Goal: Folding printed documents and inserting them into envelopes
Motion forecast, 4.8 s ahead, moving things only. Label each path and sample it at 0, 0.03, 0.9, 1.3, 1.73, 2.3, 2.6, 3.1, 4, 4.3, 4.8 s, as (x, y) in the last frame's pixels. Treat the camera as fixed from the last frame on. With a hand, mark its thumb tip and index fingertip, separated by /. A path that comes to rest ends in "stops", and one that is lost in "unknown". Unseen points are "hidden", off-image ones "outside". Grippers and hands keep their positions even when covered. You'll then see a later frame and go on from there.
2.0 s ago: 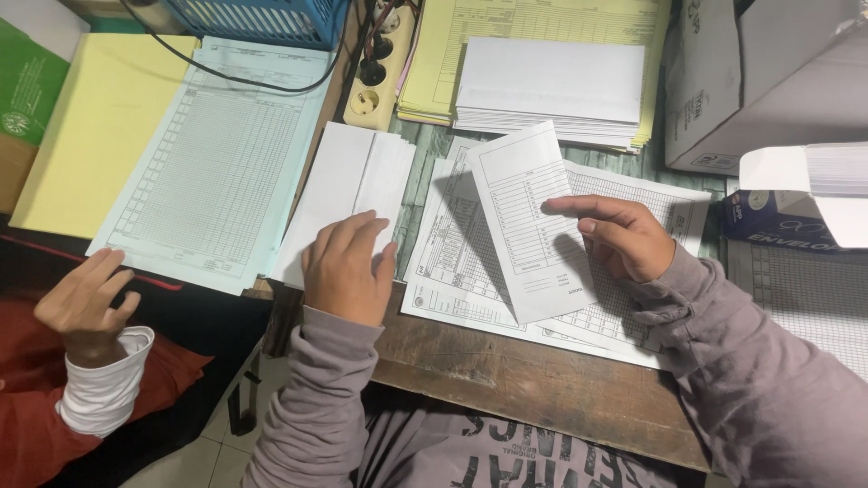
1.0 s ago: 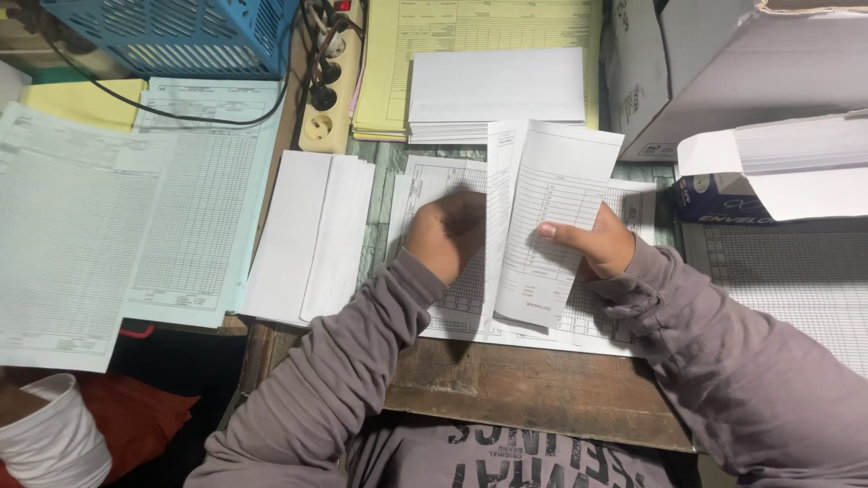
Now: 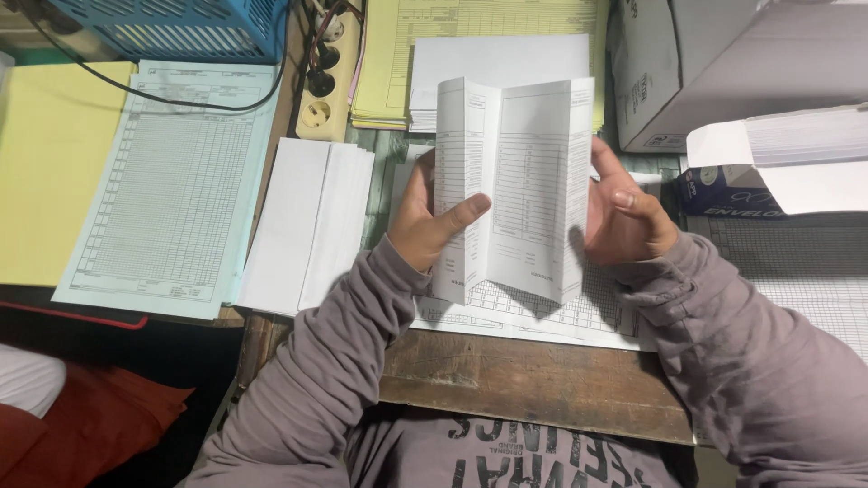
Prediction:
white printed form with lined tables: (513, 190) (514, 189) (525, 244) (523, 237) (521, 237) (526, 254) (525, 252) (524, 251) (517, 258) stops
left hand: (486, 198)/(456, 147) (483, 198)/(452, 147) (464, 226)/(434, 150) (449, 228)/(441, 184) (471, 242)/(434, 204) (475, 258)/(437, 180) (472, 243)/(448, 162) (457, 225)/(459, 166) (504, 309)/(474, 209) (501, 318)/(473, 208) (501, 316)/(469, 207)
right hand: (607, 198)/(571, 131) (600, 197)/(574, 132) (626, 253)/(605, 211) (621, 263)/(604, 223) (567, 258)/(605, 221) (553, 274)/(584, 194) (544, 279)/(562, 195) (535, 279)/(560, 195) (541, 284)/(563, 203) (498, 299)/(486, 221) (532, 286)/(557, 205)

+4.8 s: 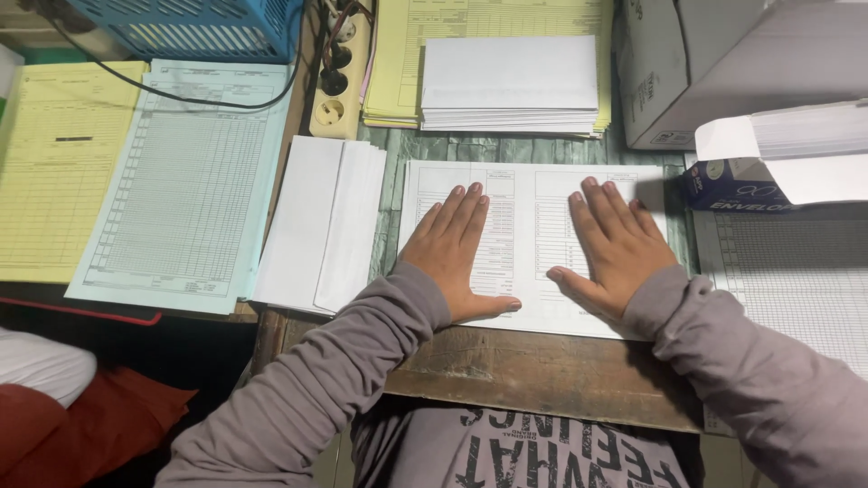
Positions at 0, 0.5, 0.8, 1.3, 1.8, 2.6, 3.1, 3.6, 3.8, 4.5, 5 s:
white envelope: (510, 72) (510, 72) (510, 72) (510, 72) (510, 72) (510, 72) (513, 91) (492, 169) (495, 184) (515, 155) (502, 158)
left hand: (517, 307)/(484, 201) (594, 309)/(561, 195) (572, 300)/(546, 204) (510, 287)/(470, 201) (544, 310)/(538, 206) (541, 305)/(533, 209) (511, 212)/(489, 162) (469, 194)/(465, 171) (490, 196)/(473, 170) (467, 173)/(460, 142) (481, 186)/(445, 165)
right hand: (546, 277)/(570, 199) (559, 273)/(586, 198) (558, 271)/(586, 197) (569, 273)/(602, 198) (572, 273)/(607, 201) (559, 136)/(552, 91) (538, 155)/(544, 155) (510, 172)/(521, 128) (510, 182)/(498, 162) (516, 172)/(518, 162) (500, 177)/(508, 165)

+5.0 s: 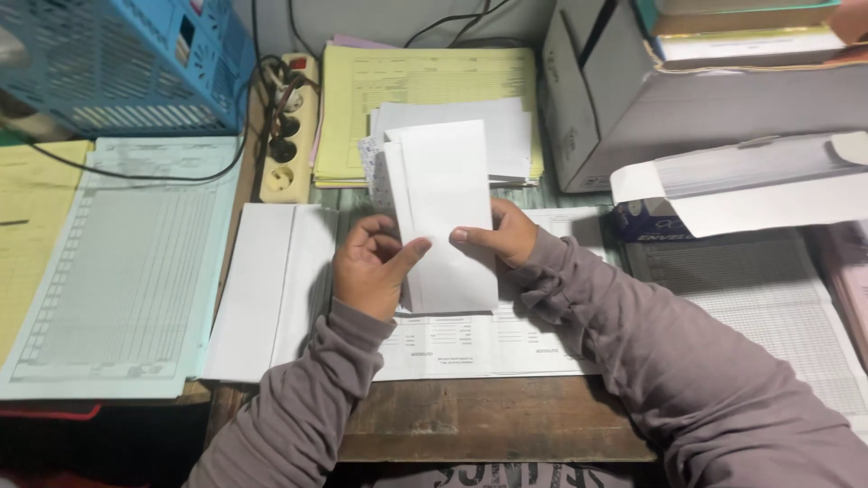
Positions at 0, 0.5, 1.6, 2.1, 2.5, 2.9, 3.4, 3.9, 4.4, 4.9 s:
white envelope: (443, 217) (465, 183) (433, 218) (449, 236) (433, 254) (218, 223) (273, 275) (263, 289) stops
white printed form with boxes: (396, 190) (370, 206) (417, 304) (441, 319) (461, 311) (433, 258) (434, 253) (432, 232) (446, 228) (446, 215)
left hand: (427, 243)/(393, 226) (351, 214)/(345, 210) (389, 236)/(381, 211) (383, 236)/(412, 225) (383, 257)/(402, 233) (231, 313)/(246, 271) (305, 325)/(288, 296) (427, 262)/(392, 222) (434, 227)/(420, 228) (406, 219)/(400, 214)
right hand: (443, 235)/(451, 222) (487, 188)/(475, 177) (458, 214)/(454, 221) (457, 220)/(450, 229) (462, 205)/(451, 220) (465, 198)/(437, 224) (468, 204)/(448, 219) (460, 226)/(471, 200) (453, 231)/(458, 204) (484, 210)/(484, 200)

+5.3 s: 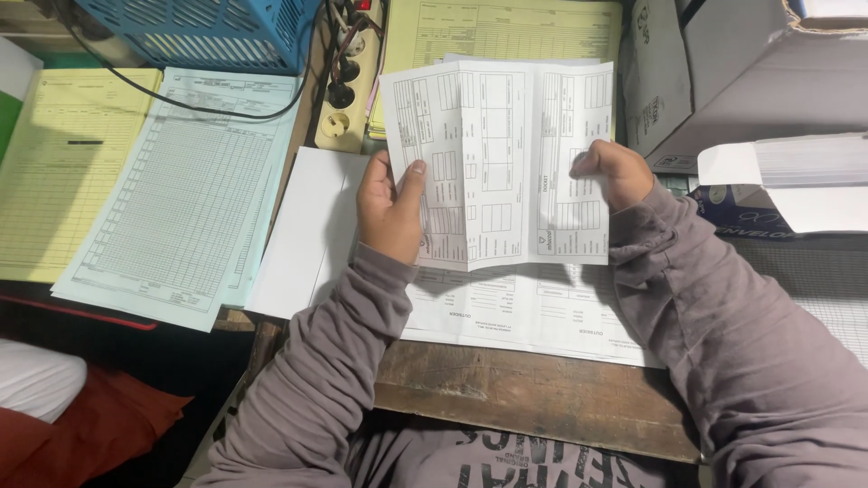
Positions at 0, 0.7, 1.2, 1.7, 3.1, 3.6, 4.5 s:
white printed form with boxes: (502, 165) (518, 153) (525, 229) (528, 258) (531, 268) stops
left hand: (418, 159)/(414, 150) (411, 159)/(407, 155) (433, 199)/(369, 113) (445, 241)/(426, 183) (532, 304)/(513, 214) (514, 302)/(481, 215) (511, 306)/(490, 213)
right hand: (576, 156)/(570, 153) (569, 145)/(580, 111) (653, 240)/(702, 112) (629, 260)/(617, 207) (550, 259)/(573, 194) (566, 255)/(594, 192) (518, 211)/(538, 174)

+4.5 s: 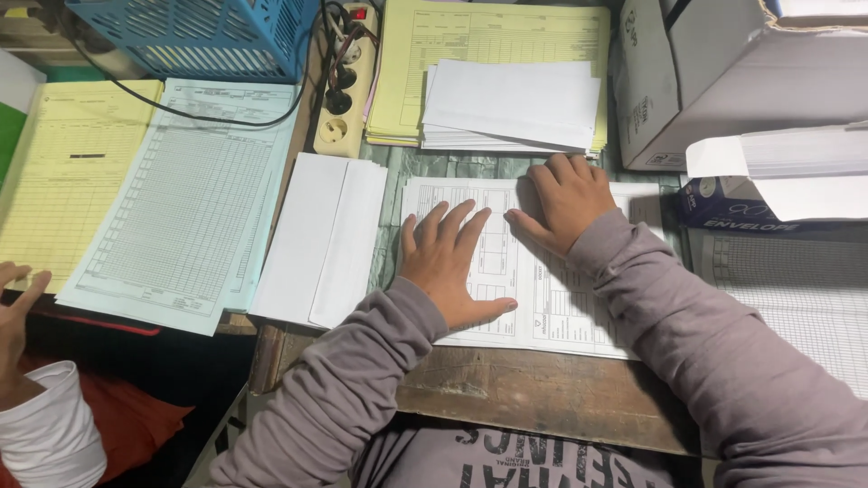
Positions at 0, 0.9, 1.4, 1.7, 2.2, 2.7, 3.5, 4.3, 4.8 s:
white printed form with boxes: (526, 266) (526, 266) (526, 266) (528, 272) (476, 249) (450, 126) (495, 116) (478, 129) (525, 248)
stack of white printed forms: (526, 268) (526, 268) (526, 268) (528, 272) (476, 245) (450, 123) (495, 113) (478, 126) (525, 248)
left hand: (509, 306)/(486, 215) (503, 218)/(472, 176) (505, 213)/(473, 184) (475, 215)/(478, 193) (364, 197)/(343, 188) (337, 180)/(318, 182) (381, 179)/(360, 158) (372, 176)/(363, 152) (427, 229)/(421, 196)
right hand: (513, 213)/(532, 177) (524, 219)/(525, 176) (525, 216)/(527, 175) (538, 222)/(547, 189) (620, 224)/(606, 181) (618, 141)/(640, 129) (626, 154)/(664, 96) (643, 148)/(664, 98) (658, 256)/(634, 175)

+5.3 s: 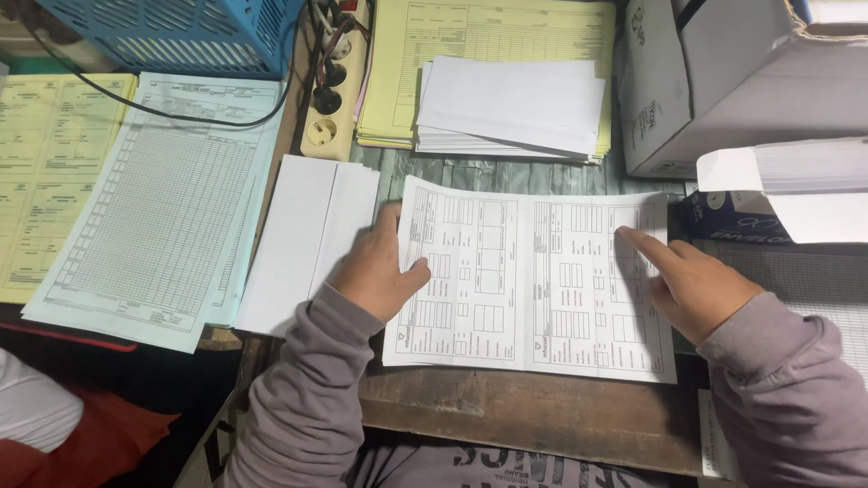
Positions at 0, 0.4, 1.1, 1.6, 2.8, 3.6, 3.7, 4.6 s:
white printed form with boxes: (526, 283) (544, 290) (546, 293) (549, 336) stops
stack of white printed forms: (526, 283) (544, 290) (546, 293) (549, 336) stops
white envelope: (510, 104) (510, 104) (510, 104) (510, 104) (510, 104) (510, 104) (510, 104) (506, 191)
left hand: (426, 262)/(402, 210) (434, 264)/(420, 219) (433, 265)/(411, 197) (533, 311)/(555, 250) (521, 336)/(487, 239) (554, 379)/(551, 265) (552, 377)/(549, 265) (476, 211)/(472, 188)
right hand: (659, 287)/(626, 229) (663, 293)/(642, 241) (596, 303)/(592, 233) (591, 314)/(564, 258) (552, 321)/(582, 239) (558, 321)/(575, 237) (566, 302)/(572, 227) (509, 303)/(507, 261)

